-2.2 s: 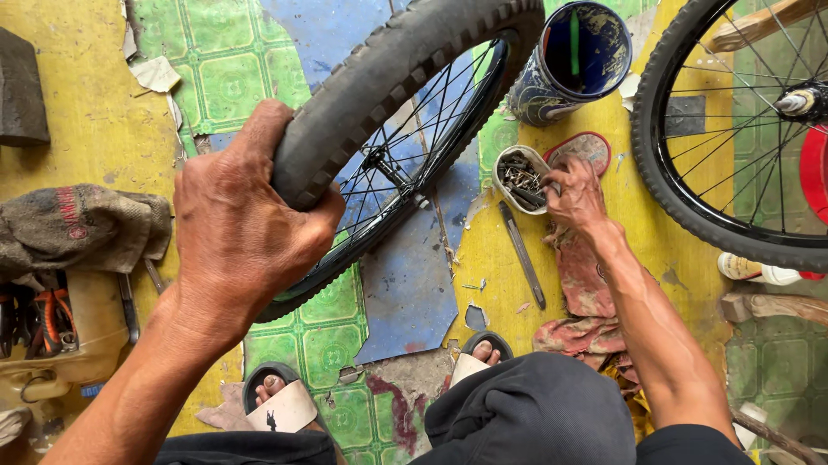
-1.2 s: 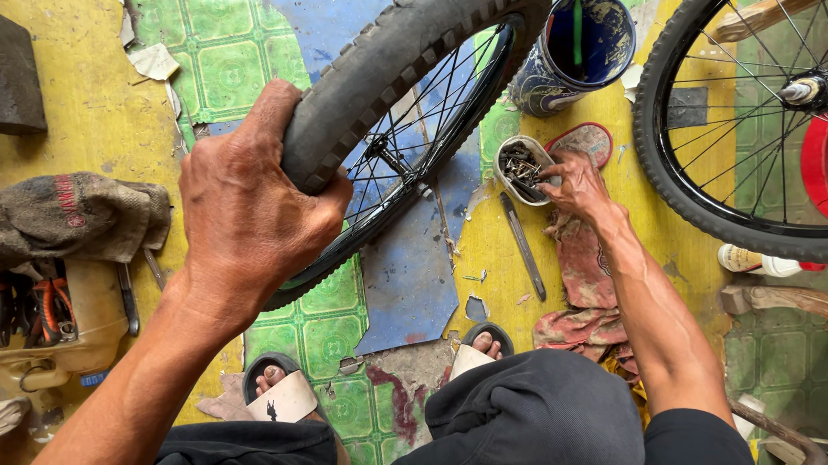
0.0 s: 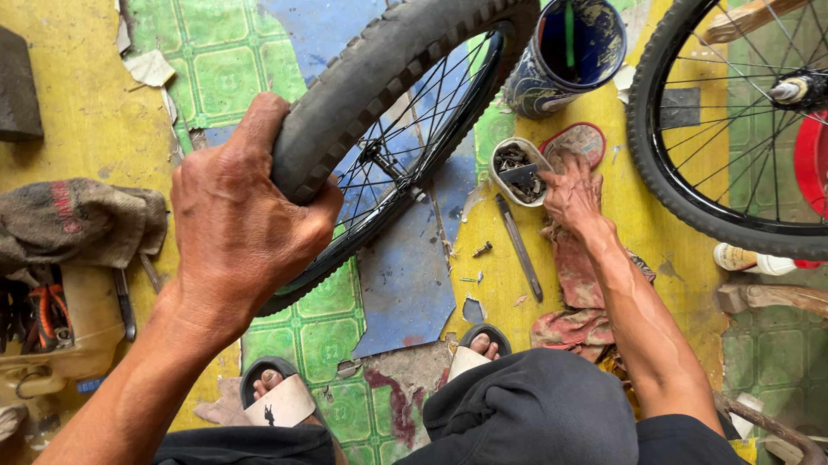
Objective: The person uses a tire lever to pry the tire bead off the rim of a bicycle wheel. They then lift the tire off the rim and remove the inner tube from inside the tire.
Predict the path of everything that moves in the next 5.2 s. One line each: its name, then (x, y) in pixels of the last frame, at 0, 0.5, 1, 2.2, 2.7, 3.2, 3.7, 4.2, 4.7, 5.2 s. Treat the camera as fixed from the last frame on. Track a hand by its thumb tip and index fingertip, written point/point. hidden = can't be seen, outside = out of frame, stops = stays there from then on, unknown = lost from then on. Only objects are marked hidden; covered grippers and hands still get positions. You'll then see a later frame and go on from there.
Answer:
right hand: (553, 187)/(538, 174) (553, 187)/(542, 177) (551, 189)/(535, 157) (551, 182)/(531, 160) (551, 178)/(531, 154) (553, 177)/(525, 152) (549, 176)/(528, 159) (547, 182)/(524, 160) (543, 175)/(531, 171) (550, 176)/(534, 171)

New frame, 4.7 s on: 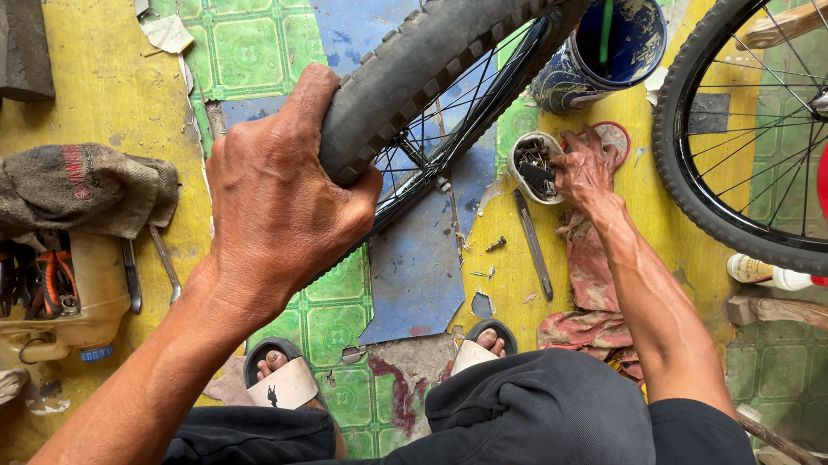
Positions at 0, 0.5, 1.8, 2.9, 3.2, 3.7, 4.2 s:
bicycle wheel with black knobby tire: (415, 128) (412, 129) (434, 101) (451, 72) (449, 71) (454, 75) (439, 78)
left hand: (368, 157)/(338, 107) (364, 151)/(337, 103) (387, 127)/(360, 71) (430, 111)/(407, 41) (426, 110)/(403, 27) (430, 120)/(412, 36) (408, 109)/(394, 14)
right hand: (560, 173)/(548, 168) (567, 175)/(551, 169) (463, 195)/(458, 184) (414, 200)/(414, 174) (412, 200)/(413, 178) (414, 201)/(416, 187) (489, 224)/(483, 209)

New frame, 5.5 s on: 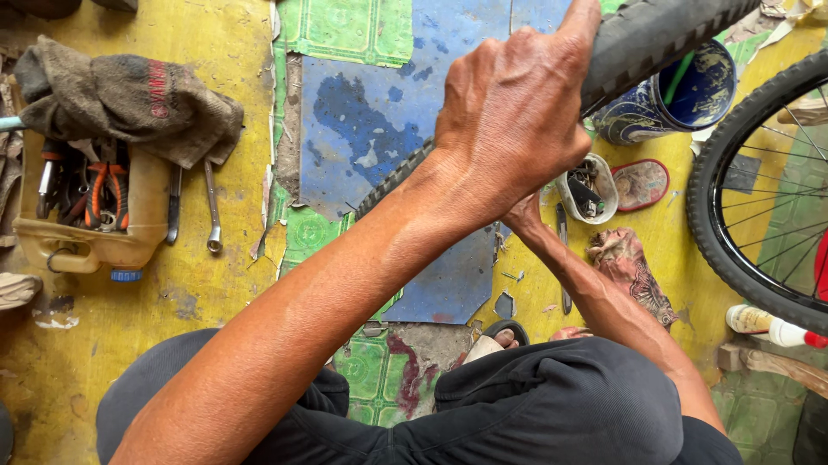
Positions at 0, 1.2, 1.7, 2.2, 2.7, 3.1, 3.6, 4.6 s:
bicycle wheel with black knobby tire: (598, 75) (614, 70) (612, 71) (611, 72) (612, 73) (613, 72) (614, 72) (607, 78)
left hand: (558, 106)/(580, 11) (585, 104)/(591, 38) (579, 103)/(589, 32) (578, 98)/(588, 38) (582, 102)/(591, 36) (581, 97)/(594, 35) (582, 101)/(599, 28) (572, 98)/(592, 33)
right hand: (475, 186)/(496, 151) (476, 195)/(485, 164) (468, 194)/(475, 162) (480, 199)/(487, 168) (482, 200)/(488, 170) (476, 193)/(481, 161) (481, 190)/(484, 157) (486, 187)/(492, 154)

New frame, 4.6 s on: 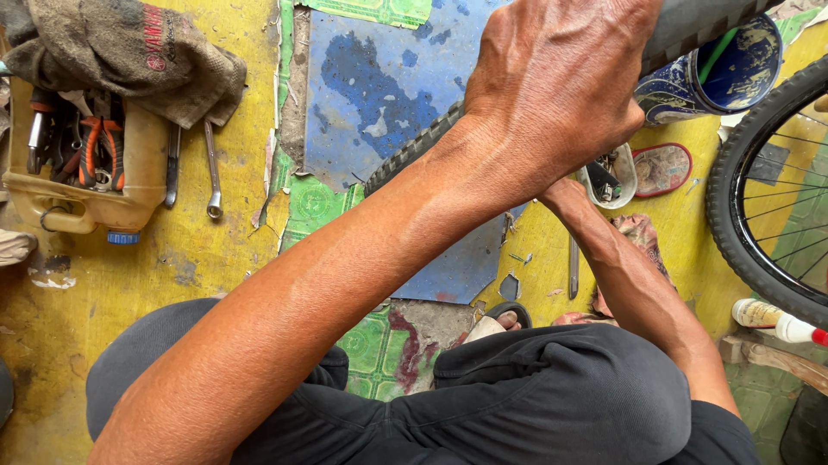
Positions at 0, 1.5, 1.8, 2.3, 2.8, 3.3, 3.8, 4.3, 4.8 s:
bicycle wheel with black knobby tire: (653, 45) (651, 44) (649, 44) (646, 48) (641, 52) (637, 53) (641, 51) (636, 54) (632, 43)
left hand: (610, 67)/outside (604, 64)/outside (604, 66)/outside (604, 69)/outside (601, 65)/outside (596, 64)/outside (600, 68)/(622, 0) (596, 62)/outside (579, 66)/outside
right hand: (498, 164)/(507, 130) (491, 161)/(501, 115) (488, 162)/(498, 116) (488, 161)/(500, 115) (483, 161)/(496, 114) (485, 159)/(498, 114) (485, 161)/(496, 118) (486, 159)/(496, 121) (477, 157)/(491, 113)

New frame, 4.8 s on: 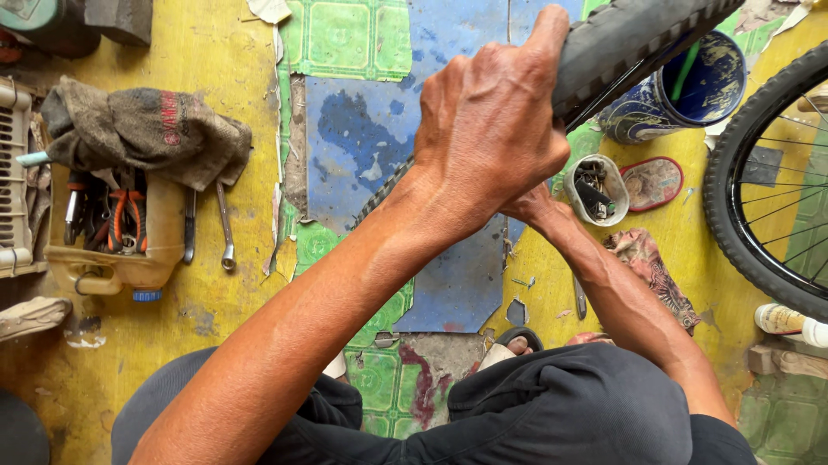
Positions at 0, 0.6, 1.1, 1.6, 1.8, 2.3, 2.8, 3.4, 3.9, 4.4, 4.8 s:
left hand: (534, 107)/(541, 44) (537, 112)/(535, 51) (536, 111)/(536, 48) (537, 113)/(540, 46) (536, 109)/(541, 43) (536, 110)/(543, 44) (535, 107)/(551, 19) (534, 105)/(551, 19) (534, 103)/(553, 21) stops

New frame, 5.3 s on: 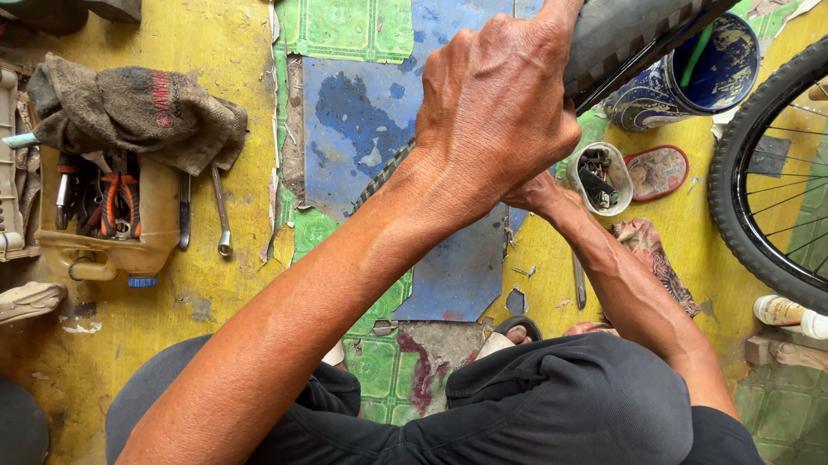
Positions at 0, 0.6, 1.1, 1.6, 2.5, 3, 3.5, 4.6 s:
bicycle wheel with black knobby tire: (582, 71) (584, 73) (580, 72) (583, 78) (579, 76) (576, 82) (575, 90) (547, 91)
left hand: (544, 86)/(570, 2) (544, 88)/(568, 6) (542, 87)/(566, 4) (542, 88)/(569, 3) (539, 90)/(550, 29) (538, 90)/(560, 13) (534, 101)/(546, 26) (513, 79)/(502, 33)
right hand: (474, 185)/(480, 145) (467, 183)/(478, 137) (471, 180)/(481, 136) (470, 182)/(481, 138) (464, 183)/(472, 139) (467, 182)/(478, 137) (475, 182)/(484, 165) (598, 169)/(615, 150)

